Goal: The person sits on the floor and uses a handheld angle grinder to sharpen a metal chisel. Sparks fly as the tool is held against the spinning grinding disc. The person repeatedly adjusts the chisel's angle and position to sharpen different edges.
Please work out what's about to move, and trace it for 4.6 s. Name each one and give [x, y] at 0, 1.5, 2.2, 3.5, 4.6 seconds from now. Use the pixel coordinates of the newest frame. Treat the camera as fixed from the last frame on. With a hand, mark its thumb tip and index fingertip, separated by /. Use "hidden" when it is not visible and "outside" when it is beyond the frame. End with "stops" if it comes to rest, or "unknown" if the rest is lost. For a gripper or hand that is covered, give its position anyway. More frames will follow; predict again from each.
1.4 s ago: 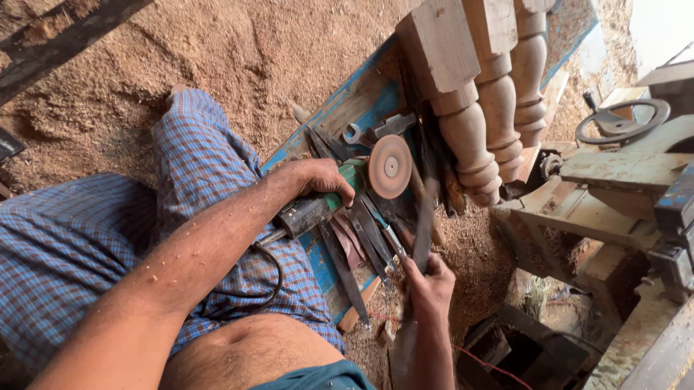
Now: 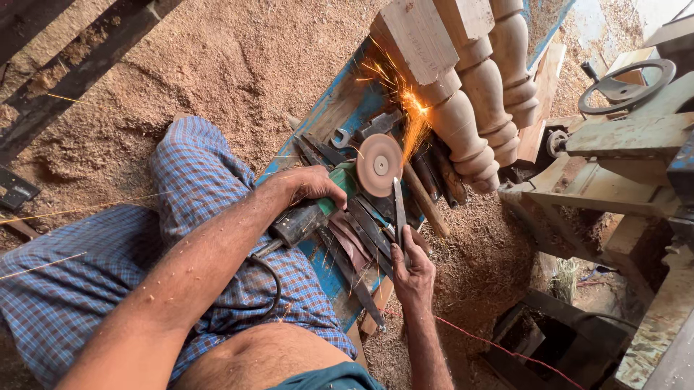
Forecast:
long flat steel chisel: [403, 251] [403, 264] [398, 250] [424, 254] [432, 238]
right hand: [394, 247]/[406, 227] [406, 247]/[412, 223] [389, 239]/[401, 216] [419, 244]/[429, 215] [418, 244]/[426, 212]

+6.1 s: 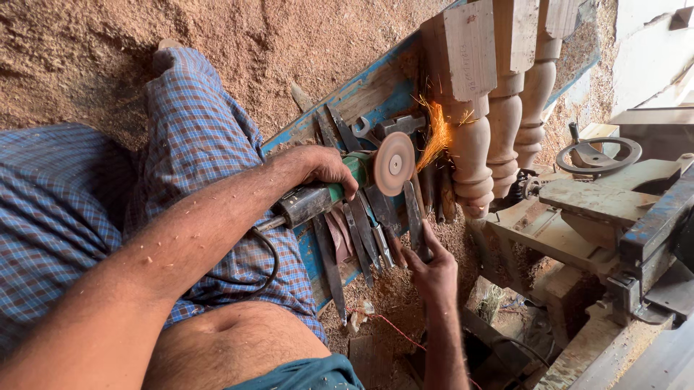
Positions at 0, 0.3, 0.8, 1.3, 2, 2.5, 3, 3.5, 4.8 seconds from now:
green angle grinder: [349, 181] [347, 179] [347, 176] [347, 178] [349, 150] [329, 127] [331, 133] [332, 139] [358, 191]
long flat steel chisel: [424, 249] [408, 265] [401, 251] [395, 248] [365, 276] [330, 234] [313, 268] stops
dark pointed steel chisel: [361, 220] [361, 220] [361, 220] [361, 220] [361, 220] [361, 220] [361, 220] [396, 221] [442, 279]
left hand: [349, 198]/[342, 193] [348, 199]/[341, 194] [349, 198]/[343, 194] [349, 199]/[343, 195] [352, 163]/[349, 169] [337, 139]/[341, 138] [340, 147]/[343, 151] [340, 152]/[342, 158] [361, 207]/[353, 202]
right hand: [405, 253]/[425, 225] [399, 246]/[420, 224] [399, 244]/[418, 219] [389, 245]/[407, 215] [370, 262]/[385, 240] [332, 233]/[334, 222] [393, 215]/[408, 207] [376, 197]/[388, 187] [417, 271]/[436, 247]

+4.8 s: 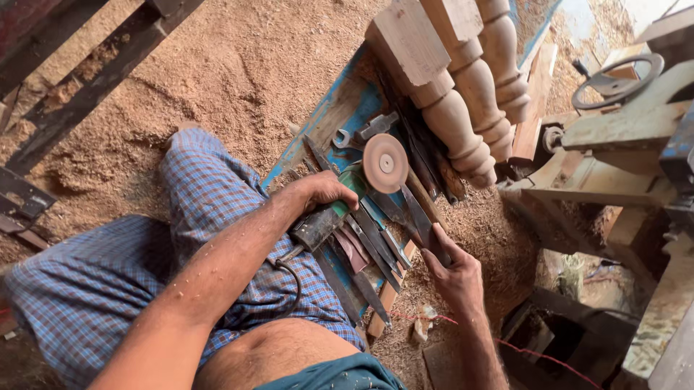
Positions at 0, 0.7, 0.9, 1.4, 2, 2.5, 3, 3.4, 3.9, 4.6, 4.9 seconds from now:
dark pointed steel chisel: [442, 252] [430, 248] [429, 246] [425, 248] [420, 251] [419, 252] [422, 249] [417, 254] [418, 246] stops
right hand: [424, 253]/[437, 224] [419, 254]/[433, 225] [418, 253]/[432, 224] [418, 257]/[430, 226] [414, 259]/[426, 227] [413, 260]/[425, 227] [418, 257]/[434, 227] [429, 248]/[416, 238] [429, 243]/[423, 232] stops

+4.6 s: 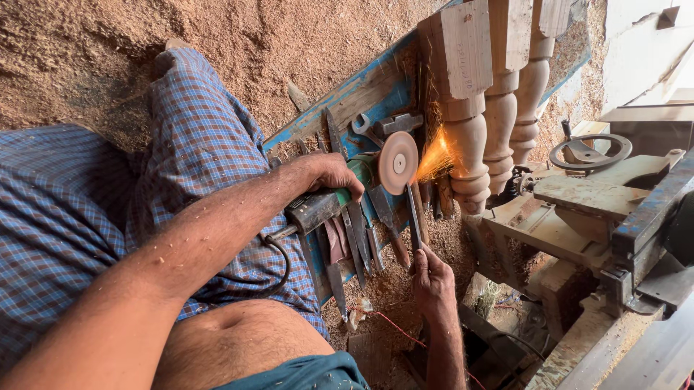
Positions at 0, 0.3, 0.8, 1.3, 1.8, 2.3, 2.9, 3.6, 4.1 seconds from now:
dark pointed steel chisel: [420, 260] [420, 259] [421, 257] [419, 255] [418, 258] [419, 259] [420, 255] [420, 282] [422, 274]
right hand: [419, 254]/[413, 242] [418, 252]/[411, 241] [420, 249]/[412, 240] [418, 247]/[410, 237] [417, 251]/[406, 247] [418, 252]/[409, 243] [420, 249]/[412, 238] [407, 267]/[435, 256] [414, 271]/[434, 265]

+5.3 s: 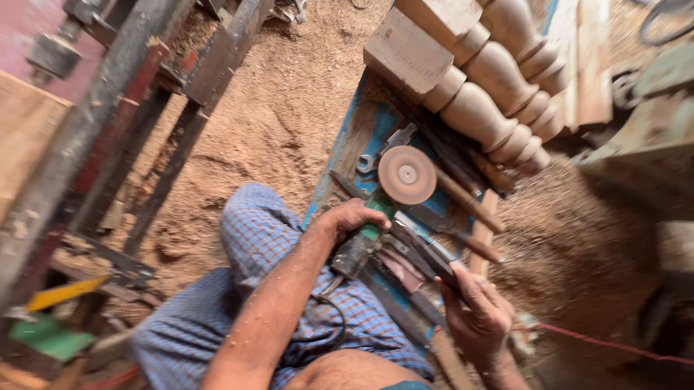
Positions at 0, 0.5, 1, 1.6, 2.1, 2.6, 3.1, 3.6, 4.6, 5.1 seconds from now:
green angle grinder: [377, 213] [388, 211] [391, 207] [375, 220] [373, 219] stops
dark pointed steel chisel: [454, 282] [435, 303] [434, 302] [484, 264] [481, 259] [480, 260] [476, 259] [475, 259] [454, 257] [457, 259]
left hand: [386, 225]/[385, 224] [395, 223]/[393, 222] [393, 217]/[392, 220] [382, 232]/[380, 232] [380, 231]/[377, 231] stops
right hand: [440, 281]/[453, 264] [412, 310]/[423, 281] [414, 307]/[423, 278] [457, 257]/[466, 228] [458, 258]/[467, 227] [461, 262]/[465, 230] [458, 263]/[461, 230] [458, 265]/[461, 230] [438, 244]/[449, 217] [440, 248]/[445, 222]

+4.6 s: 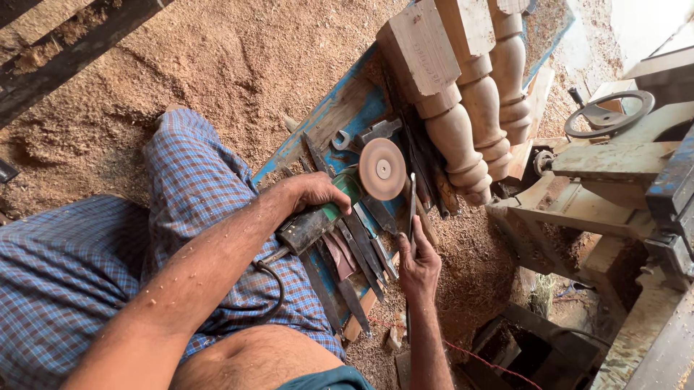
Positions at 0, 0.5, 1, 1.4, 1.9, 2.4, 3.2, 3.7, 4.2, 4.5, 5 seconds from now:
dark pointed steel chisel: [411, 255] [412, 257] [408, 259] [406, 262] [406, 264] [406, 258] [409, 282] [424, 266] [428, 262] stops
right hand: [400, 239]/[416, 216] [399, 242]/[410, 220] [395, 247]/[406, 224] [395, 251]/[405, 228] [393, 254]/[403, 232] [393, 247]/[405, 224] [411, 267]/[424, 241] [406, 258]/[423, 233] [410, 258]/[423, 226] [413, 258]/[425, 225] [416, 259]/[426, 225]

